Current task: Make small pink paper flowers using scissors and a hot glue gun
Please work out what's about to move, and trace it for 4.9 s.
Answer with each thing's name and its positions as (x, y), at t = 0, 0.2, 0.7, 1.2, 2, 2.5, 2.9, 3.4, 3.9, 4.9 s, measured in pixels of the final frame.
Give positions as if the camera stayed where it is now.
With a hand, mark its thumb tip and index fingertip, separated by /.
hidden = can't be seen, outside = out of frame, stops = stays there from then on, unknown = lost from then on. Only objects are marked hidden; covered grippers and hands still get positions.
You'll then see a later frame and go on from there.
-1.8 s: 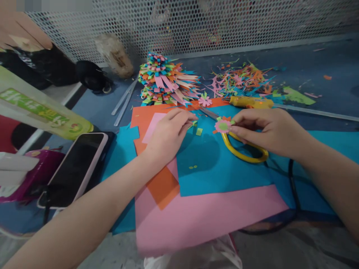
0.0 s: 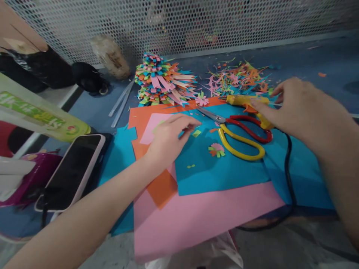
narrow green paper strip: hidden hidden hidden (202, 128) (196, 118) (196, 119) (196, 120) (196, 120) (196, 120) (198, 116)
yellow hot glue gun: (251, 102) (251, 102) (252, 103) (253, 102) (242, 88) stops
left hand: (189, 128)/(200, 127) (188, 128)/(199, 127) (191, 130)/(198, 126) (201, 129)/(195, 123) (196, 123)/(187, 115) (196, 123)/(187, 116) (196, 123)/(187, 116) (196, 123)/(187, 116) (195, 123)/(187, 117) (195, 120)/(186, 113)
right hand: (250, 107)/(271, 95) (246, 110)/(271, 103) (237, 109)/(257, 115) (241, 110)/(257, 114) (237, 115)/(249, 96) (239, 114)/(248, 97) (240, 113)/(249, 98) (240, 113)/(248, 98) (240, 112)/(250, 99) (238, 112)/(249, 96)

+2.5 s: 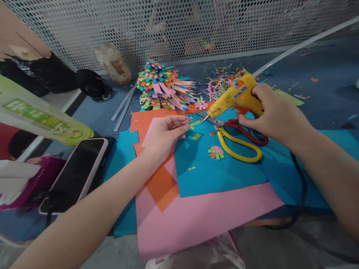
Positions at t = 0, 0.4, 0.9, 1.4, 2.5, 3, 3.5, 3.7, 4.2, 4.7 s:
yellow hot glue gun: (238, 95) (237, 95) (237, 95) (237, 95) (239, 95) (247, 97) (247, 103) (247, 105) (250, 106) (250, 106)
right hand: (236, 118)/(245, 102) (237, 117)/(246, 103) (237, 116)/(245, 103) (238, 116)/(246, 104) (236, 116)/(246, 101) (244, 107)/(253, 106) unknown

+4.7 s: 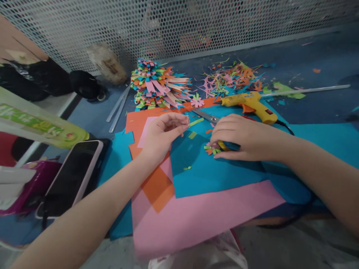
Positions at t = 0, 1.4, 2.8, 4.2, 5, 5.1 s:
pink paper flower with green center: (213, 148) (211, 143) (224, 113) (234, 106) (231, 112) (231, 112)
narrow green paper strip: (196, 122) (197, 123) (199, 120) (203, 123) stops
left hand: (191, 126)/(184, 121) (192, 127)/(185, 121) (195, 124)/(184, 121) (200, 128)/(186, 121) (197, 126)/(194, 120) (197, 126)/(195, 120)
right hand: (214, 156)/(213, 149) (214, 143)/(210, 145) (218, 122)/(226, 111) (225, 116)/(232, 114) (227, 122)/(228, 119) (227, 122)/(229, 119)

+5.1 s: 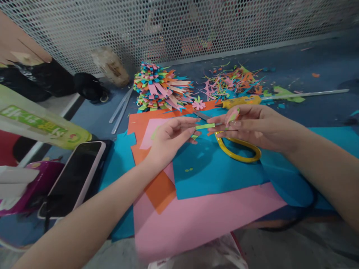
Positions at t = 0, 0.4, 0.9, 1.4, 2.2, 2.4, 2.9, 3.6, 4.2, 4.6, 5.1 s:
pink paper flower with green center: (233, 115) (233, 116) (232, 117) (232, 118) (225, 123) (223, 121) (221, 127) (217, 130) (216, 131) stops
narrow green paper strip: (205, 126) (205, 128) (205, 131) (205, 131) (204, 130) (204, 132) (205, 132) (208, 139) (208, 140) stops
left hand: (199, 128)/(197, 122) (202, 133)/(199, 126) (211, 137)/(202, 133) (210, 135)/(201, 135) (212, 137)/(201, 133) (212, 138)/(202, 135) (210, 138)/(203, 135) (211, 142)/(210, 138) stops
right hand: (229, 125)/(230, 122) (230, 124)/(230, 123) (231, 126)/(231, 125) (230, 125)/(230, 124) (220, 126)/(225, 126) (219, 128)/(222, 122) (217, 129)/(219, 126) (215, 135)/(219, 127) (215, 136)/(219, 129) (215, 137)/(218, 130) (214, 139)/(218, 131)

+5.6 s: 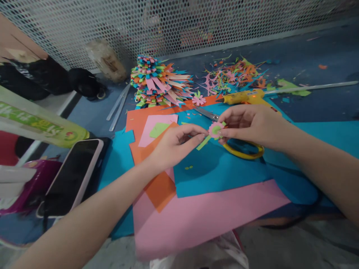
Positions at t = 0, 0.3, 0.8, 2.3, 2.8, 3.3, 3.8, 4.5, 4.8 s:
narrow green paper strip: (204, 143) (205, 147) (206, 152) (205, 148) (204, 144) (204, 145) stops
left hand: (215, 136)/(210, 139) (216, 140)/(209, 140) (217, 143)/(204, 141) (213, 134)/(204, 129) (213, 143)/(207, 130) (214, 145)/(208, 130) (214, 144)/(208, 131) stops

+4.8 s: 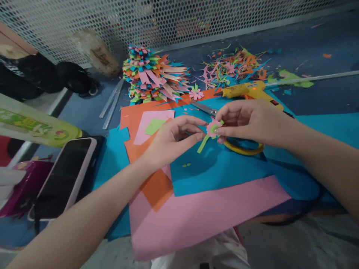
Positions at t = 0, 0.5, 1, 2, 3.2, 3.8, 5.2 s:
pink paper flower with green center: (214, 129) (214, 129) (213, 129) (213, 130) (219, 119) (218, 142) (219, 143)
narrow green paper strip: (203, 144) (203, 145) (203, 145) (202, 146) (205, 130) (207, 159) (209, 161)
left hand: (212, 138)/(205, 127) (214, 137)/(206, 126) (213, 140)/(207, 126) (207, 138)/(209, 126) (209, 139)/(202, 126) (205, 130)/(199, 125) (203, 131)/(195, 121)
right hand: (212, 134)/(218, 127) (211, 138)/(219, 128) (210, 139)/(218, 128) (210, 139)/(217, 129) (215, 126)/(211, 114) (216, 148)/(194, 132) (218, 148)/(194, 128)

